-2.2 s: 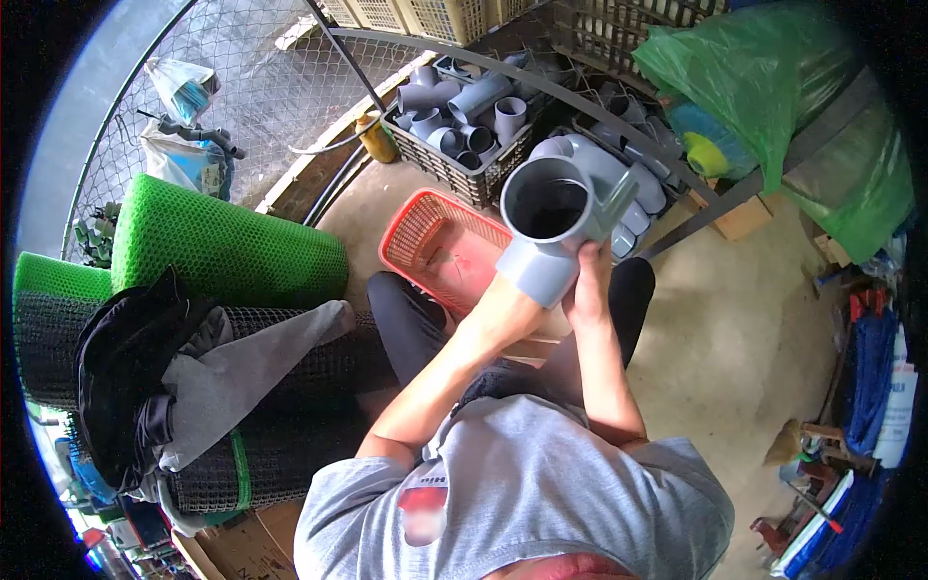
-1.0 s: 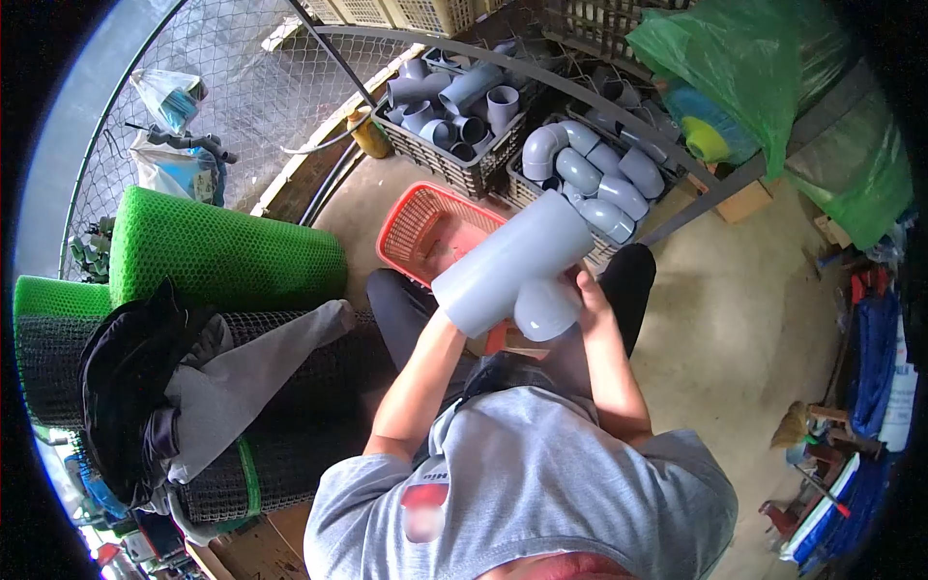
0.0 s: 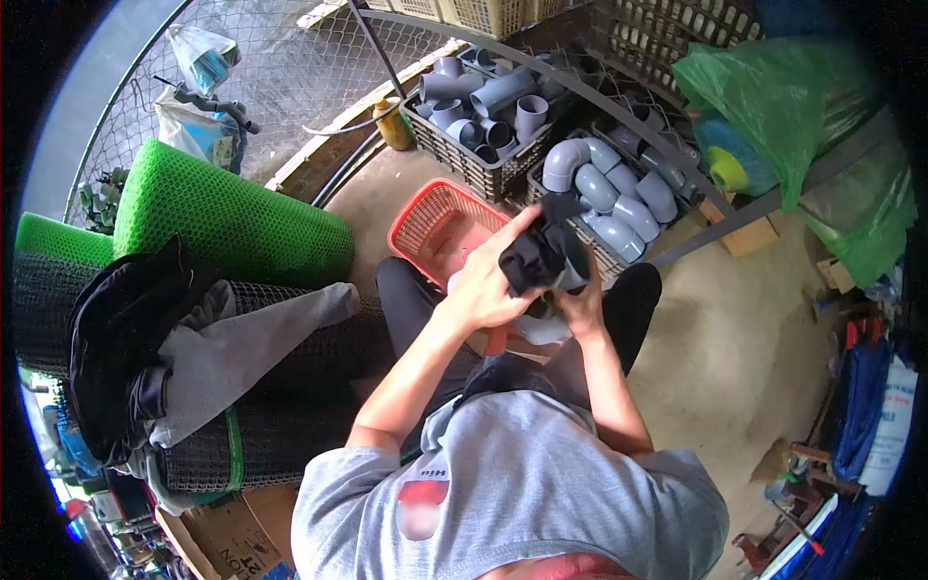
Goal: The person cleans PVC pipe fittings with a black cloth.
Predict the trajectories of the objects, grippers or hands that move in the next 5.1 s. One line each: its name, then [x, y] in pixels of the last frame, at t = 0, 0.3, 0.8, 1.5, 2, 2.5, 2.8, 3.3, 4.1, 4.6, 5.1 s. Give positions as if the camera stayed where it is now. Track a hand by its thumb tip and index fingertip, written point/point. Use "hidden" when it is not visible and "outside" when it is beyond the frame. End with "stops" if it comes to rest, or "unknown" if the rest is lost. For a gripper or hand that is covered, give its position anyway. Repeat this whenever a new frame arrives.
grey PVC tee fitting: [548, 297] [585, 263] [568, 275] [560, 276] [546, 264] [507, 274] [509, 302] [518, 320] [531, 280] [550, 253] [526, 255]
black cloth: [541, 254] [514, 265] [504, 271] [485, 274] [479, 271] [425, 224] [484, 239] [534, 256] [486, 229] [482, 281] [467, 258]
left hand: [544, 283]/[540, 220] [524, 271]/[515, 242] [518, 266]/[522, 256] [490, 261]/[494, 254] [502, 269]/[493, 263] [457, 216]/[455, 209] [501, 253]/[488, 202] [530, 257]/[536, 212] [497, 228]/[503, 233] [484, 275]/[509, 270] [462, 252]/[492, 245]
right hand: [547, 285]/[566, 234] [588, 274]/[614, 235] [576, 291]/[587, 239] [589, 276]/[589, 251] [580, 259]/[579, 254] [594, 252]/[529, 262] [532, 265]/[494, 279] [553, 266]/[518, 262] [574, 260]/[537, 258] [565, 260]/[554, 251] [518, 283]/[543, 240]

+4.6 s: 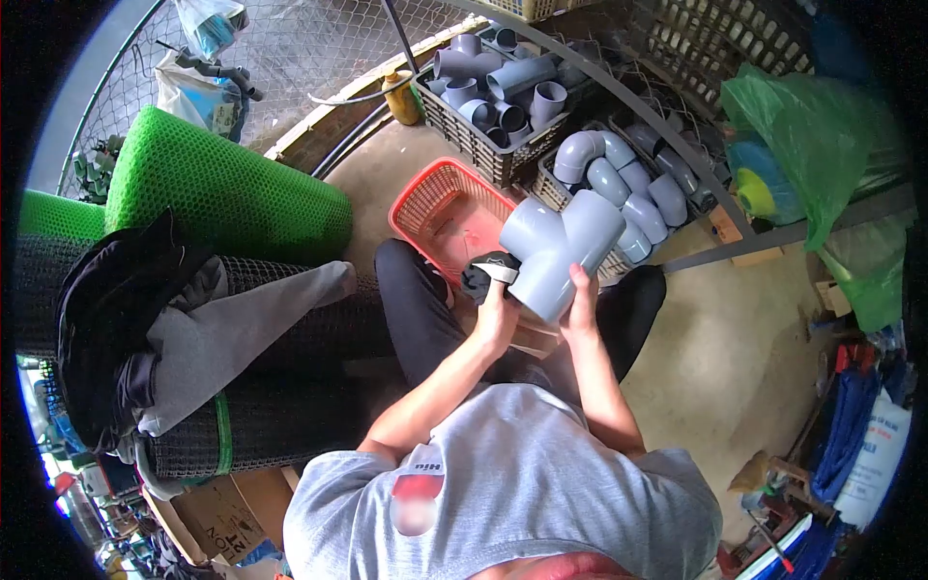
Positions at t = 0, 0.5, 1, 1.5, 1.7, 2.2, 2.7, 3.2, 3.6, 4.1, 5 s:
grey PVC tee fitting: [563, 252] [540, 254] [513, 244] [480, 241] [491, 245] [485, 229] [477, 226] [477, 226] hidden hidden hidden
grey PVC tee fitting: [467, 61] [467, 61] [467, 61] [467, 61] [467, 61] [467, 61] [467, 61] [479, 98] [473, 181] [464, 225] [522, 243]
black cloth: [489, 274] [474, 249] [462, 264] [474, 278] [477, 285] [474, 278] [475, 280] [464, 256] [440, 221] [512, 244] [587, 256]
left hand: [492, 269]/[517, 265] [471, 243]/[501, 237] [469, 277]/[467, 269] [473, 293]/[468, 294] [474, 298]/[466, 302] [472, 292]/[468, 294] [475, 295]/[469, 294] [471, 270]/[468, 265] [480, 233]/[479, 211] [427, 256]/[477, 224] [485, 242]/[502, 237]
right hand: [578, 263]/[566, 249] [529, 284]/[558, 240] [503, 258]/[535, 224] [473, 238]/[490, 233] [486, 249]/[502, 234] [497, 236]/[499, 230] [469, 112]/[471, 119] [489, 108]/[490, 111] [500, 228]/[498, 231] [559, 266]/[549, 262] [566, 245]/[571, 238]

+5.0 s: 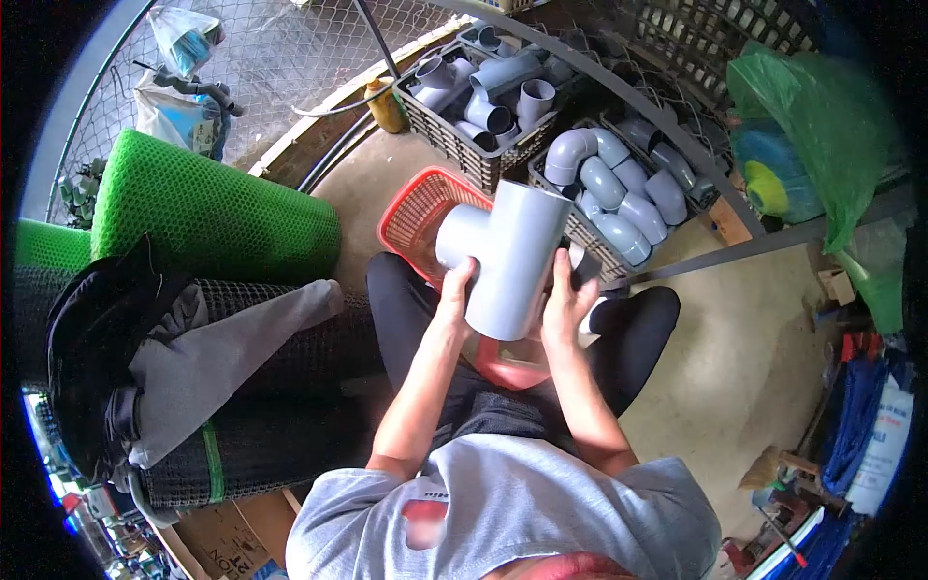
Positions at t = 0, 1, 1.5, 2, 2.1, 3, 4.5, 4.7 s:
grey PVC tee fitting: [510, 257] [486, 252] [478, 212] [479, 202] [479, 169] [476, 184] [435, 195] [462, 211]
black cloth: [583, 267] [522, 270] [514, 272] [523, 231] [521, 219] [506, 245] [518, 137] [532, 160]
left hand: [469, 258]/[489, 249] [471, 297]/[485, 264] [475, 253]/[467, 234] [491, 245]/[481, 229] [488, 216]/[479, 205] [487, 229]/[480, 214] [484, 263]/[399, 162] [503, 280]/[427, 167]
right hand: [559, 257]/[564, 247] [506, 307]/[480, 281] [506, 316]/[485, 277] [523, 225]/[527, 201] [518, 212]/[511, 206] [501, 268]/[508, 205] [495, 231]/[478, 160] [531, 201]/[489, 160]

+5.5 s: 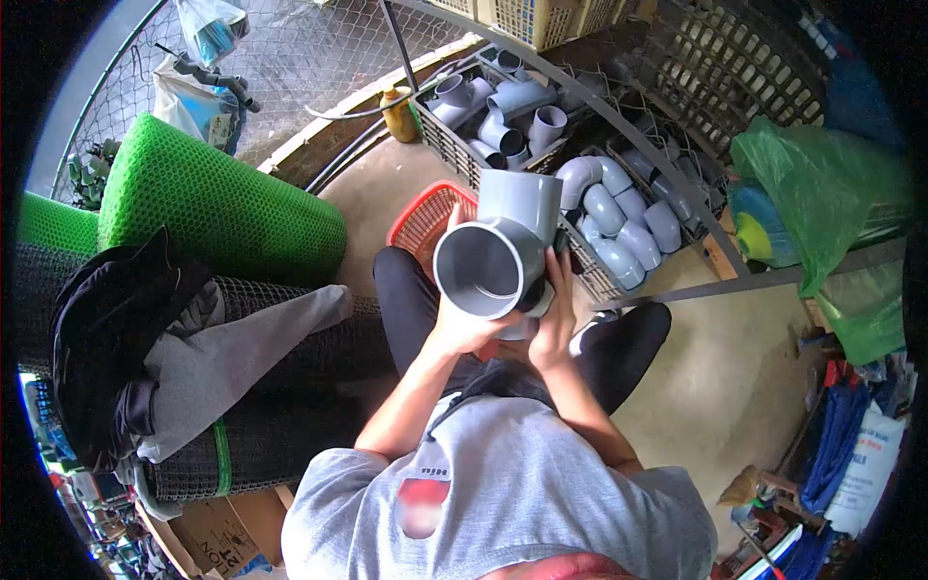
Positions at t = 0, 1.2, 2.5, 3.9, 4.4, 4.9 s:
grey PVC tee fitting: [502, 249] [526, 224] [508, 214] [425, 225] [425, 231] [424, 237]
black cloth: [545, 283] hidden [534, 280] [469, 225] [470, 234] [467, 239]
left hand: [529, 310]/[458, 214] [515, 274]/[481, 188] [533, 251]/[472, 200] [396, 219]/[416, 221] [395, 224]/[417, 220] [394, 227]/[416, 222]
right hand: [554, 306]/[545, 261] [624, 197]/[558, 164] [528, 264]/[562, 238] [469, 354]/[475, 356] [462, 350]/[470, 349] [479, 364]/[481, 361]

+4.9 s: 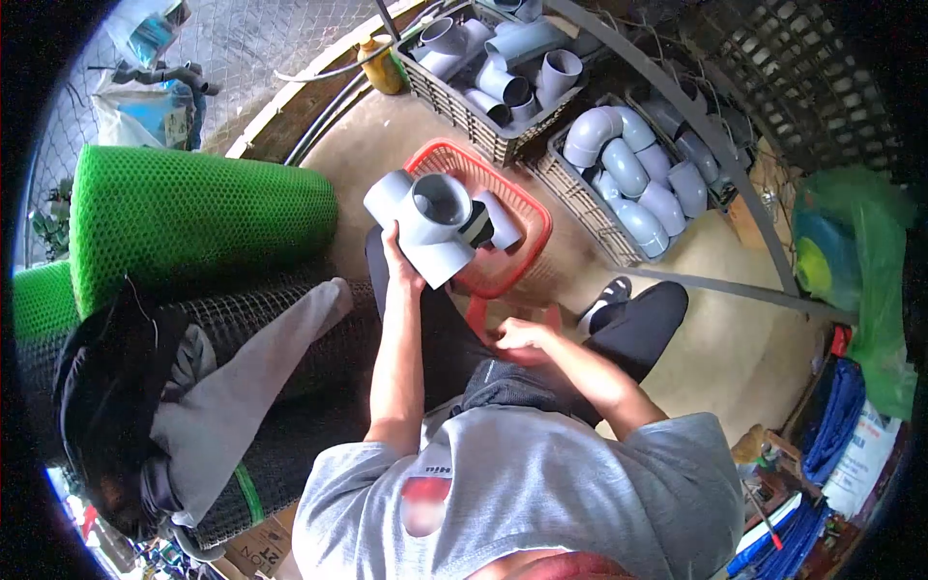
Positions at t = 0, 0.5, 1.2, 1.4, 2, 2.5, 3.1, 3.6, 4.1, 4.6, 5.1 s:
grey PVC tee fitting: [425, 225] [425, 213] [479, 262] [469, 266] [480, 290] [493, 279] [483, 245] [521, 284] [454, 245] [497, 251] [464, 237]
black cloth: [477, 223] [475, 217] [534, 297] [548, 275] [542, 302] [552, 256] [555, 283] [590, 269] [507, 256] [516, 266] [521, 272]
left hand: [388, 220]/[414, 205] [392, 205]/[418, 195] [462, 266]/[465, 237] [472, 271]/[459, 234] [453, 270]/[485, 255] [487, 294]/[458, 249] [440, 256]/[465, 227] [514, 334]/[479, 261] [491, 285]/[423, 243] [513, 264]/[476, 236] [483, 236]/[441, 245]
right hand: [495, 347]/[497, 340] [495, 348]/[502, 341] [552, 261]/[534, 251] [559, 278]/[537, 269] [548, 352]/[551, 291] [541, 242]/[524, 247] [533, 291]/[551, 236] [590, 260]/[573, 247] [491, 296]/[501, 240] [509, 218]/[513, 201] [519, 259]/[521, 257]

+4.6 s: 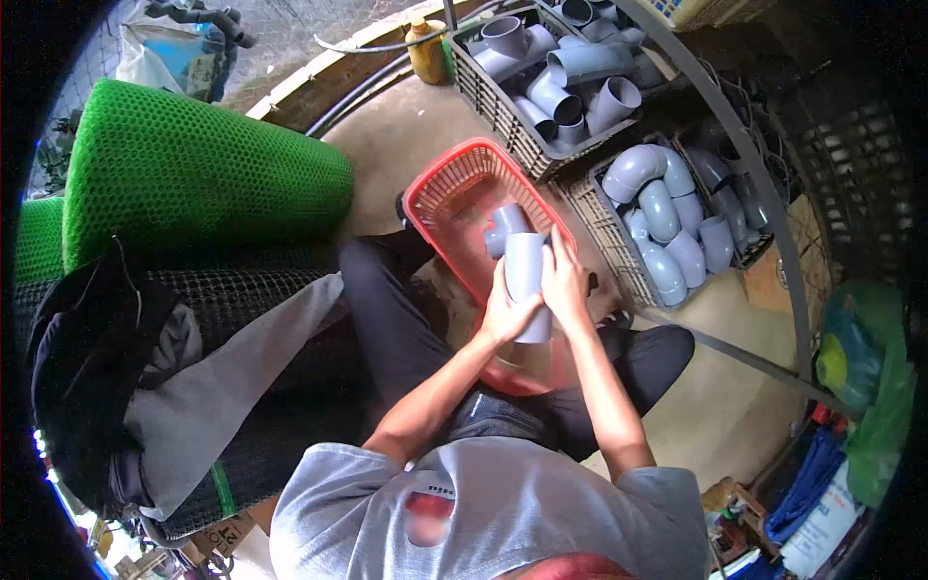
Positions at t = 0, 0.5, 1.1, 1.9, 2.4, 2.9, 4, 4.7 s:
grey PVC tee fitting: [526, 278] [485, 249] [485, 254] [493, 250] [487, 250] [483, 251] [484, 253] [464, 222]
black cloth: [550, 303] [545, 303] [545, 303] [538, 294] [538, 295] [534, 284] [535, 289] [457, 185]
left hand: [541, 296]/[505, 257] [505, 253]/[459, 253] [499, 255]/[456, 252] [498, 254]/[467, 247] [506, 267]/[461, 258] [499, 261]/[487, 229] [493, 276]/[486, 247] [460, 193]/[459, 178]
right hand: [548, 248]/[554, 230] [546, 290]/[546, 286] [541, 294]/[542, 286] [538, 284]/[534, 278] [534, 283]/[533, 276] [530, 276]/[529, 270] [526, 279]/[528, 271] [576, 64]/[581, 87]

